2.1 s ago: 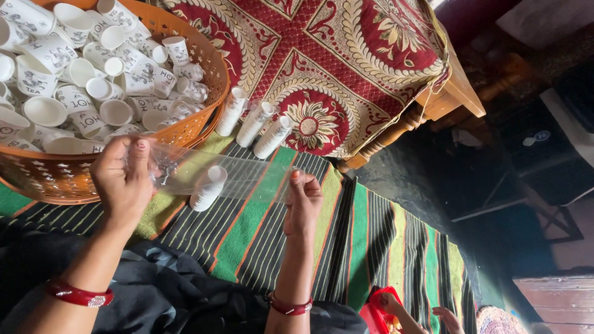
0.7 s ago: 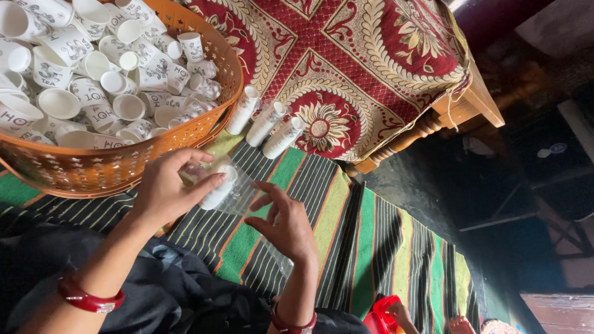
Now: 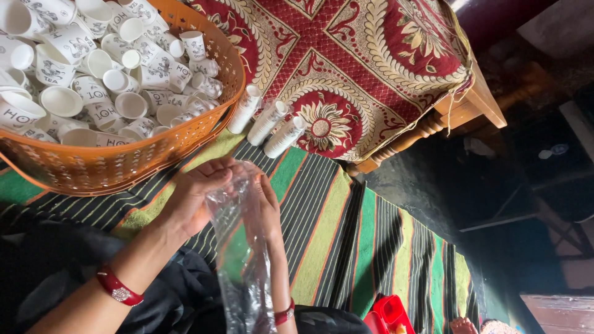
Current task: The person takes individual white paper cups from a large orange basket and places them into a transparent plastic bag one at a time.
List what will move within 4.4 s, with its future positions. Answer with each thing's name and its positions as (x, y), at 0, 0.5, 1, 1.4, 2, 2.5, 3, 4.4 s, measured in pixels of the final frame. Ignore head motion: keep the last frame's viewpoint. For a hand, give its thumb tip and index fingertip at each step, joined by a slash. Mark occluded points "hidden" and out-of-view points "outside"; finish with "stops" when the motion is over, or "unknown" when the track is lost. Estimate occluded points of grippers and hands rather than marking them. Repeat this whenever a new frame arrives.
transparent plastic bag: (245, 249) (254, 253) (283, 220) (277, 210) (270, 199) (254, 183) (246, 178) (229, 179)
left hand: (224, 176)/(228, 163) (230, 183)/(231, 184) (222, 165)/(224, 170) (213, 168)/(213, 162) (207, 175)/(207, 170) (199, 188)/(203, 181) (224, 197)/(220, 171) (201, 208)/(205, 188)
right hand: (256, 179)/(249, 166) (250, 178)/(254, 160) (249, 173)/(254, 163) (238, 177)/(238, 169) (235, 179)/(232, 171) (232, 192)/(238, 182) (227, 194)/(230, 187) (205, 197)/(219, 185)

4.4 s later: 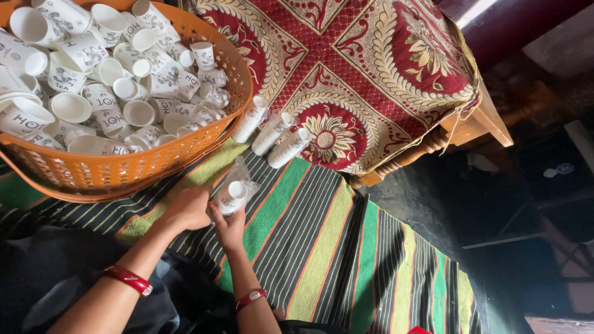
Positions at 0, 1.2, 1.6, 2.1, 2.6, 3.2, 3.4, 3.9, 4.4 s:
transparent plastic bag: (235, 186) (242, 181) (234, 168) (231, 181) (231, 190) (235, 197) (234, 190) (233, 199) (235, 203)
tall stack of white paper cups: (231, 197) (242, 183) (234, 170) (231, 180) (230, 190) (234, 197) (231, 191) (233, 199) (232, 203)
left hand: (206, 213)/(211, 193) (230, 203)/(231, 187) (241, 189)/(235, 176) (228, 174)/(228, 161) (228, 168)/(222, 164) (230, 174)/(225, 172) (236, 170)/(232, 169) (245, 178)/(241, 174) (240, 185)/(242, 180)
right hand: (210, 203)/(225, 191) (217, 198)/(237, 178) (232, 201)/(252, 174) (236, 198)/(247, 180) (245, 194)/(249, 188) (256, 189)/(260, 186) (242, 198)/(258, 173) (249, 188)/(252, 187) (243, 196)/(256, 176)

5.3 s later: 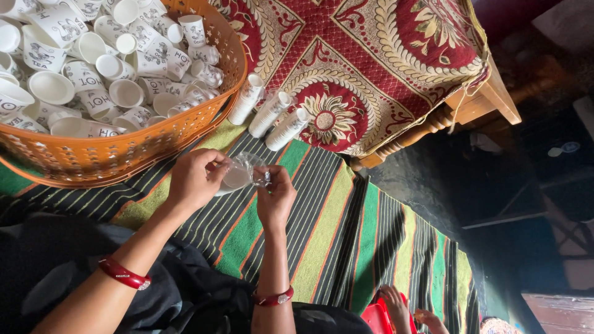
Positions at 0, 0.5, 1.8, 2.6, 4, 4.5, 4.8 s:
transparent plastic bag: (239, 173) (235, 171) (236, 181) (241, 165) (309, 158) (304, 153) (298, 158)
tall stack of white paper cups: (234, 178) (234, 176) (235, 183) (241, 165) (309, 158) (304, 153) (298, 158)
left hand: (228, 167)/(227, 160) (224, 167)/(230, 151) (228, 190)/(232, 172) (235, 160)/(209, 137) (234, 223)/(229, 207) (231, 226)/(230, 205) (228, 230)/(225, 210)
right hand: (258, 177)/(260, 170) (243, 185)/(238, 174) (234, 202)/(234, 174) (265, 170)/(303, 172) (292, 161)/(313, 158) (290, 157)/(312, 155) (286, 161)/(320, 166)

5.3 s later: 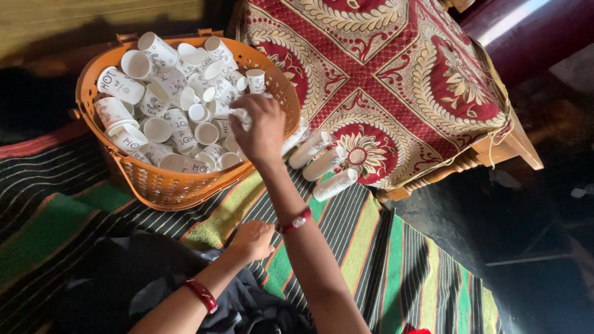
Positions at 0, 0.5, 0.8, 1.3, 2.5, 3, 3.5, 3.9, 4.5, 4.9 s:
white printed paper cup: hidden hidden (198, 112) (215, 110) (276, 212) (261, 207) (262, 203) (262, 201) (265, 199) (269, 199)
white printed paper cup: hidden hidden hidden hidden hidden hidden hidden hidden (219, 103) (248, 146)
left hand: (273, 249)/(265, 234) (283, 238)/(279, 213) (279, 236)/(273, 219) (273, 239)/(268, 228) (259, 203)/(263, 191) (207, 123)/(204, 116) (202, 118)/(197, 121) (200, 115)/(198, 115) (207, 113)/(206, 93) (253, 158)/(248, 130)
right hand: (236, 116)/(236, 107) (201, 137)/(205, 130) (204, 136)/(209, 133) (218, 125)/(217, 114) (284, 222)/(293, 211) (271, 213)/(276, 207) (273, 210)/(277, 204) (273, 208)/(277, 202) (276, 206)/(280, 201) (278, 207)/(282, 201)

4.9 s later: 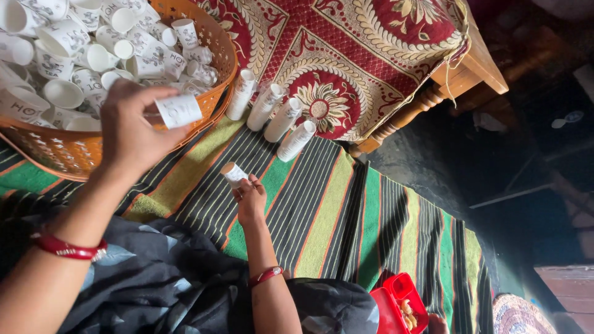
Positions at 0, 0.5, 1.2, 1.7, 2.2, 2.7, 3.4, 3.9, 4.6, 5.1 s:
white printed paper cup: (178, 110) (217, 167) (226, 175) (230, 174) (231, 173) (231, 174) (236, 177) (229, 181) hidden hidden
white printed paper cup: (133, 98) (133, 98) (133, 98) (133, 98) hidden hidden (214, 165) (218, 166) (225, 177) (231, 174)
left hand: (187, 123)/(173, 91) (231, 174)/(212, 162) (235, 184)/(219, 163) (205, 145)/(199, 127) (132, 100)/(134, 98) (133, 94)/(139, 89) (226, 174)/(205, 157) (222, 169)/(212, 161) (230, 182)/(227, 186) (215, 145)/(208, 141)

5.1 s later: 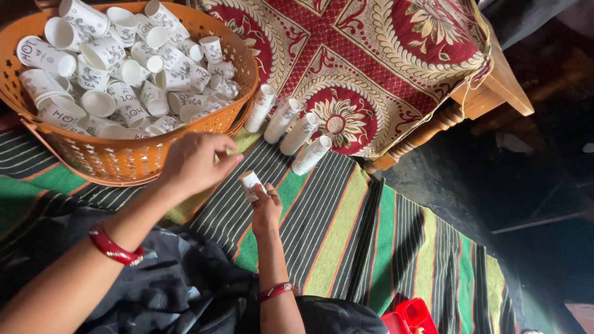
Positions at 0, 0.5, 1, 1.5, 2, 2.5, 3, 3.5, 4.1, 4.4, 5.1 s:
white printed paper cup: hidden hidden hidden (219, 95) (218, 98) (230, 177) (242, 186) (249, 186) (248, 183) stops
left hand: (240, 155)/(234, 150) (201, 94)/(206, 98) (210, 99)/(213, 101) (203, 101)/(222, 88) (220, 116)/(208, 76) (228, 181)/(222, 161) (236, 185)/(234, 169) (229, 189)/(235, 166) (197, 100)/(190, 101) (201, 103)/(195, 103) (197, 95)/(209, 63)
right hand: (261, 188)/(267, 184) (260, 187)/(266, 182) (260, 188)/(267, 183) (262, 187)/(268, 182) (263, 188)/(268, 183) (264, 190)/(267, 185) (278, 188)/(261, 183) (256, 191)/(267, 185) (256, 186)/(267, 181) stops

